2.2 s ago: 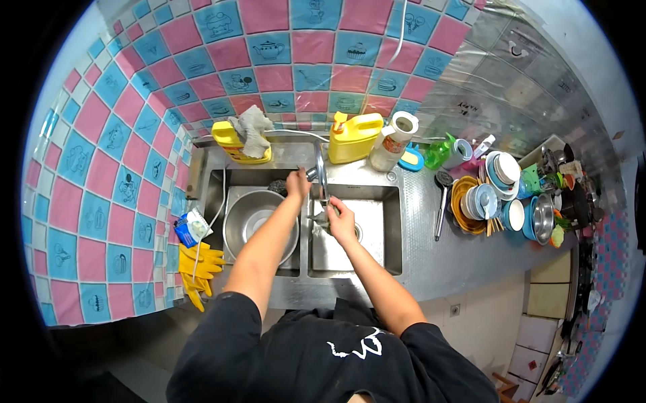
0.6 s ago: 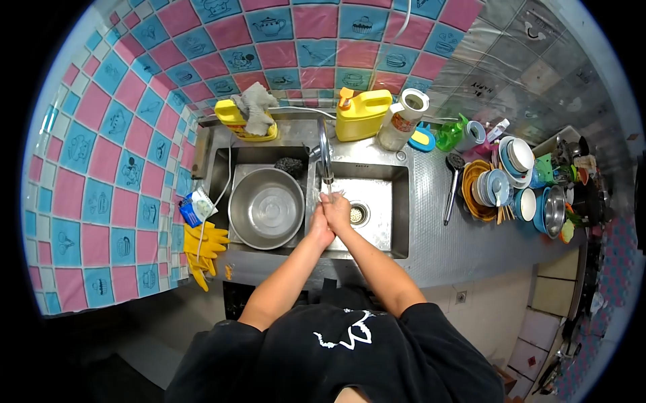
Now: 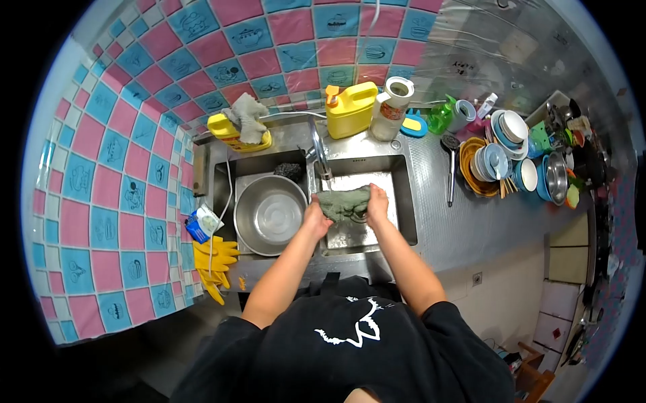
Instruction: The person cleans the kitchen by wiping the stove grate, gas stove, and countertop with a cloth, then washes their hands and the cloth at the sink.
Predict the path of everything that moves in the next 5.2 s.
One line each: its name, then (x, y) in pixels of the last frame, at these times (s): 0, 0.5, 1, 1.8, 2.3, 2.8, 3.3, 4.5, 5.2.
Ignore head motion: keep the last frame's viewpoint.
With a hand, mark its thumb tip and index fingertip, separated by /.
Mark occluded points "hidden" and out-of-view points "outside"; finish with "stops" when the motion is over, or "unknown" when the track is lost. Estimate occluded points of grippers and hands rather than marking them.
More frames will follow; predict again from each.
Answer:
gray-green cleaning cloth: (344, 205) (336, 202) (329, 205) (330, 198) (346, 194) (365, 185) (347, 144) (333, 117) (346, 121)
left hand: (312, 190)/(330, 193) (329, 193)/(334, 183) (323, 189)/(335, 187) (308, 165)/(313, 168) (317, 171)/(327, 171) (359, 162)/(370, 166) (354, 136)/(348, 135) (320, 114)/(324, 104) (323, 106)/(333, 99)
right hand: (370, 184)/(366, 184) (339, 182)/(339, 177) (329, 181)/(326, 173) (334, 181)/(334, 191) (345, 182)/(344, 180) (365, 154)/(361, 164) (362, 104)/(363, 97) (325, 97)/(324, 92) (326, 94)/(322, 89)

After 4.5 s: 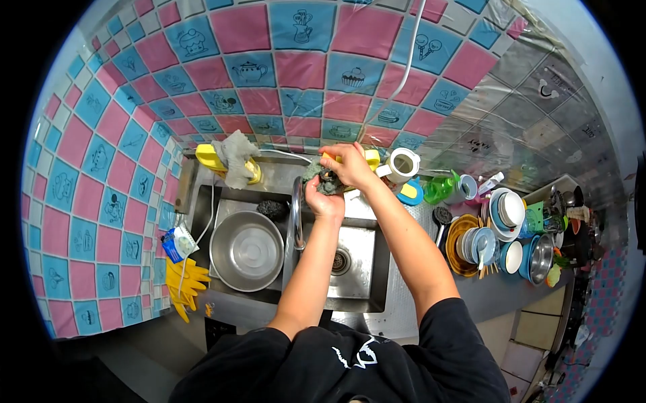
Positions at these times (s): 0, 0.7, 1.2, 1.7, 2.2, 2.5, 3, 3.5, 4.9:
gray-green cleaning cloth: (326, 179) (338, 188) (333, 189) (340, 221) (331, 193) (329, 185) (334, 252) (321, 263) (297, 252)
left hand: (313, 174)/(320, 161) (317, 167)/(330, 159) (321, 171)/(325, 167) (327, 207)/(334, 204) (334, 184)/(332, 177) (335, 180)/(328, 170) (324, 242)/(335, 237) (318, 259)/(330, 252) (290, 194)/(294, 200)
right hand: (321, 159)/(322, 151) (323, 156)/(321, 147) (323, 155)/(322, 144) (332, 157)/(334, 140) (366, 217)/(362, 212) (370, 218)/(365, 213) (325, 261)/(324, 244) (326, 246)/(331, 228) (313, 239)/(312, 236)

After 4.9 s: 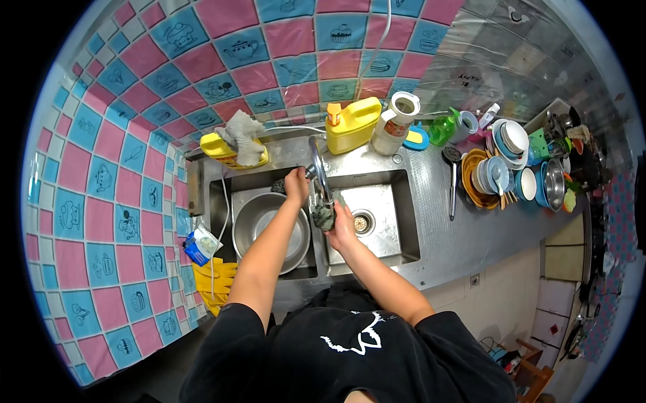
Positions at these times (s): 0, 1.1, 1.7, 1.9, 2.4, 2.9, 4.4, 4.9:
gray-green cleaning cloth: (323, 216) (339, 223) (347, 228) (347, 231) (352, 239) (347, 250) (370, 223) (383, 236)
left hand: (302, 164)/(307, 169) (337, 207)/(333, 211) (342, 211)/(345, 216) (341, 215)/(346, 218) (350, 222)/(353, 226) (344, 232)/(348, 235) (369, 210)/(374, 205) (304, 199)/(312, 201)
right hand: (336, 198)/(333, 197) (362, 159)/(367, 143) (359, 157)/(363, 152) (362, 159)/(365, 152) (379, 179)/(375, 182) (366, 204)/(365, 209) (382, 214)/(378, 204) (392, 220)/(377, 221)

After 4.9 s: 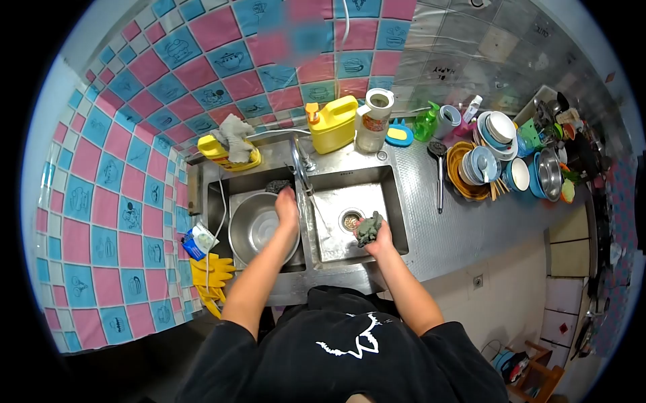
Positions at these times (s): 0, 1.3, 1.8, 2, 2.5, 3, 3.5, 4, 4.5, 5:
gray-green cleaning cloth: (368, 229) (346, 223) (341, 217) (342, 220) (345, 227) (338, 232) (334, 235) (333, 233) (332, 230) (335, 221)
left hand: (291, 195)/(299, 197) (345, 195)/(354, 192) (337, 194)/(347, 196) (347, 204)/(356, 201) (340, 212)/(348, 205) (334, 215)/(341, 210) (331, 216)/(339, 213) (325, 216)/(336, 211) (315, 203)/(338, 205) (315, 201)/(336, 206)
right hand: (377, 213)/(362, 215) (348, 211)/(352, 188) (345, 217)/(345, 197) (342, 199)/(343, 183) (342, 203)/(340, 190) (335, 209)/(336, 195) (334, 214)/(334, 200) (327, 216)/(325, 203) (327, 230)/(328, 215) (328, 212)/(330, 215)

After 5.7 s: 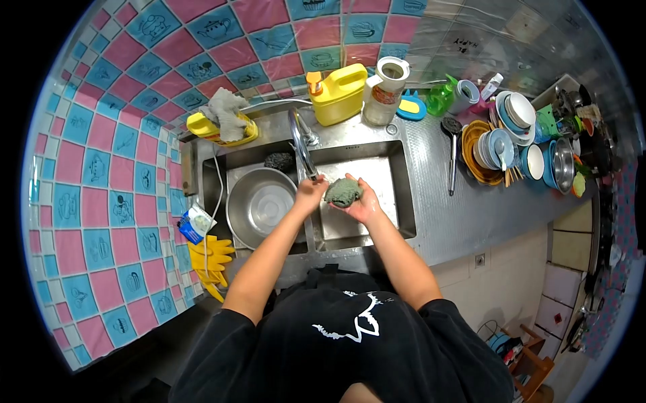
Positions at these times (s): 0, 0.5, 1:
gray-green cleaning cloth: (343, 191) (320, 186) (330, 198)
left hand: (326, 179)/(323, 177) (292, 141)/(296, 143) (313, 190)/(335, 183)
right hand: (358, 174)/(343, 169) (325, 176)/(321, 172) (310, 197)/(308, 185)

